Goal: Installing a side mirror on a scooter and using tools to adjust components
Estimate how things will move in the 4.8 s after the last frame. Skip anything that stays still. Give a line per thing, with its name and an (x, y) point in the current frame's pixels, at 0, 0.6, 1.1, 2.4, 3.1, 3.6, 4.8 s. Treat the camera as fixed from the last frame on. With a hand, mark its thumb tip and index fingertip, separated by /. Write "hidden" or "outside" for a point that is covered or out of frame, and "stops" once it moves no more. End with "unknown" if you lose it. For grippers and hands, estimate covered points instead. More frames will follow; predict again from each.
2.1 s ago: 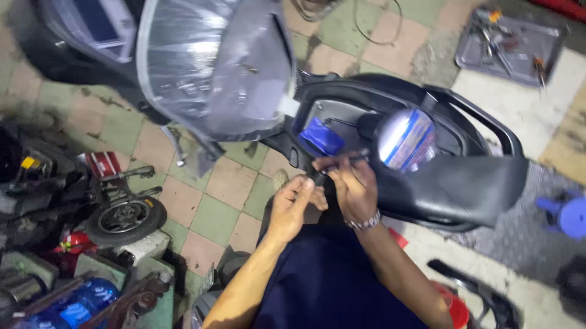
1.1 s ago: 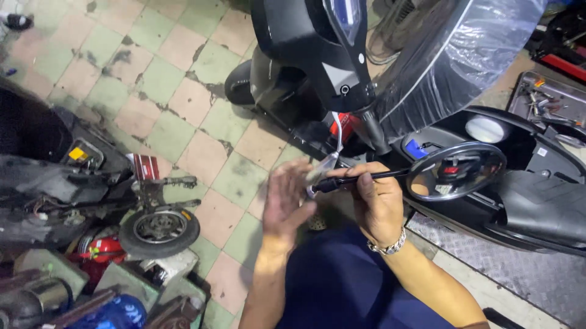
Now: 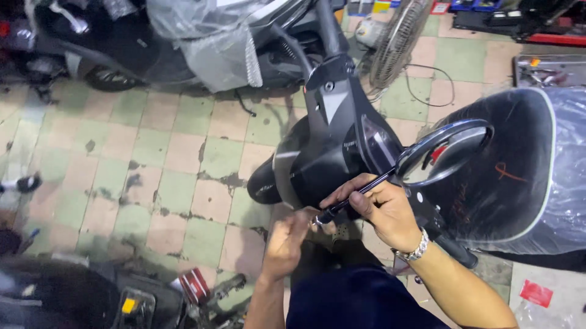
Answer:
round side mirror with black stem: (435, 157) (419, 5) (403, 70) (397, 108) (395, 82) (358, 21) outside
left hand: (306, 213)/(326, 219) (322, 82)/(320, 72) (327, 85)/(320, 80) (327, 77)/(331, 72) (328, 80)/(329, 74) (331, 86)/(331, 79) (332, 80)/(325, 74)
right hand: (352, 194)/(342, 199) (325, 40)/(327, 53) (329, 67)/(326, 66) (357, 143)/(391, 86) (396, 41)/(431, 61) (326, 64)/(362, 11) (356, 25)/outside

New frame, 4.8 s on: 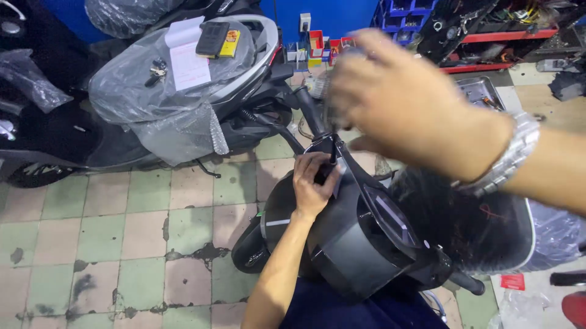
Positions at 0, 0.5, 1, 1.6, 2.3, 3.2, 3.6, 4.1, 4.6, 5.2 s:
round side mirror with black stem: (341, 96) (274, 137) (299, 200) (294, 179) (282, 122) (328, 99) (307, 112) (303, 110) (282, 177) (280, 143)
left hand: (338, 165)/(329, 160) (334, 168)/(326, 164) (336, 165)/(333, 159) (337, 166)/(334, 158) (333, 167)/(330, 159) (335, 182)/(326, 153) (325, 143)/(327, 138) (326, 142)/(326, 137) (330, 168)/(334, 164) (326, 143)/(332, 151)
right hand: (371, 132)/(350, 112) (322, 191)/(288, 178) (335, 267)/(292, 233) (323, 249)/(294, 237) (321, 170)/(290, 165) (307, 131)/(330, 51) (336, 172)/(330, 163) (335, 172)/(338, 164) stops

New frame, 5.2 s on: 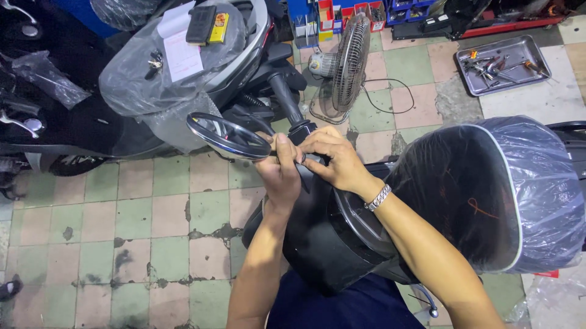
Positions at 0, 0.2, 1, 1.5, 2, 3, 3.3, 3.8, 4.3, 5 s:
round side mirror with black stem: (233, 139) (232, 144) (231, 171) (236, 184) (234, 181) (261, 102) (260, 103) (231, 145) (240, 122) (252, 109)
left hand: (282, 137)/(288, 145) (277, 141)/(290, 156) (278, 155)/(285, 173) (292, 163)/(291, 162) (288, 163)/(288, 162) (284, 129)/(295, 127) (285, 128)/(296, 126) (278, 134)/(276, 156) (284, 122)/(284, 149) (289, 122)/(285, 116)

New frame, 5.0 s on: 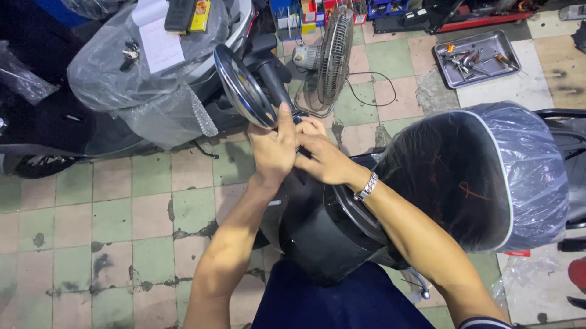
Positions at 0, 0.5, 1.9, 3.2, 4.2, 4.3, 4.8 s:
round side mirror with black stem: (247, 91) (253, 87) (315, 151) hidden hidden hidden hidden
round side mirror with black stem: hidden hidden hidden (475, 169) outside outside outside
left hand: (284, 107)/(278, 102) (294, 111)/(293, 133) outside (510, 262)/(498, 258) outside outside outside
right hand: (289, 157)/(290, 151) (295, 151)/(296, 145) outside/(466, 325) (453, 173)/(448, 171) outside outside outside

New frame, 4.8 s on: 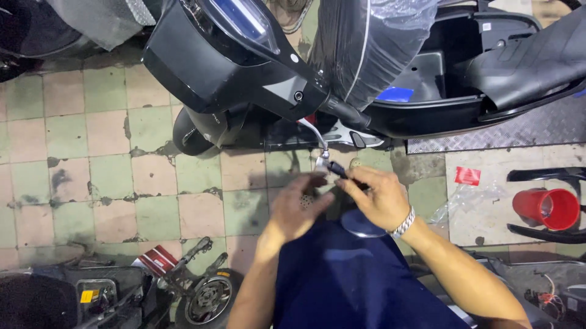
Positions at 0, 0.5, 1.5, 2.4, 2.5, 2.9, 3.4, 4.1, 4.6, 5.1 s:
round side mirror with black stem: (362, 215) (349, 179) (352, 182) (331, 169) (329, 168) (327, 165) (276, 169) (255, 154) stops
plastic-wrapped scooter seat with orange writing: (375, 50) (375, 50) (375, 50) (375, 50) (375, 50) (375, 50) (375, 50) (385, 13) (461, 61) (467, 56)
left hand: (334, 200)/(323, 179) (377, 201)/(334, 159) (382, 204)/(344, 162) (332, 199)/(323, 150) (319, 193)/(318, 152) (294, 172)/(300, 155) (285, 107)/(279, 81) (299, 85)/(299, 79) (310, 84)/(309, 80) (313, 81)/(310, 79)
right hand: (341, 182)/(344, 179) (328, 125)/(335, 147) (325, 100)/(317, 114) (314, 113)/(320, 132) (308, 116)/(317, 134) (304, 106)/(315, 126) (290, 95)/(287, 115) (357, 46)/(446, 15) (502, 56)/(510, 71) (430, 70)/(446, 63)

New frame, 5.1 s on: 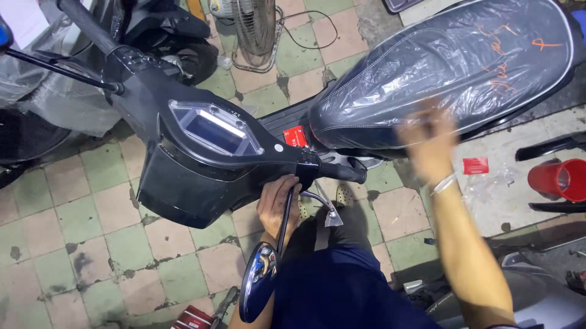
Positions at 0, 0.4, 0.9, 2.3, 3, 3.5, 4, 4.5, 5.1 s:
round side mirror with black stem: (261, 272) (263, 271) (284, 129) (341, 153) (385, 183) (387, 198) (385, 197) (353, 261) (290, 211)
left hand: (301, 181)/(298, 179) (287, 186)/(284, 184) (291, 188)/(287, 187) (287, 194)/(285, 189) (272, 195)/(272, 189) (295, 194)/(296, 184) (294, 191)/(295, 181) (293, 196)/(297, 185) (301, 213)/(298, 193)
right hand: (412, 131)/(425, 119) (275, 256)/(258, 247) (273, 176)/(276, 176) (287, 178)/(292, 185) (314, 183)/(315, 188) (326, 183)/(323, 181) (325, 183)/(327, 181) (321, 222)/(317, 201) (282, 214)/(278, 206)

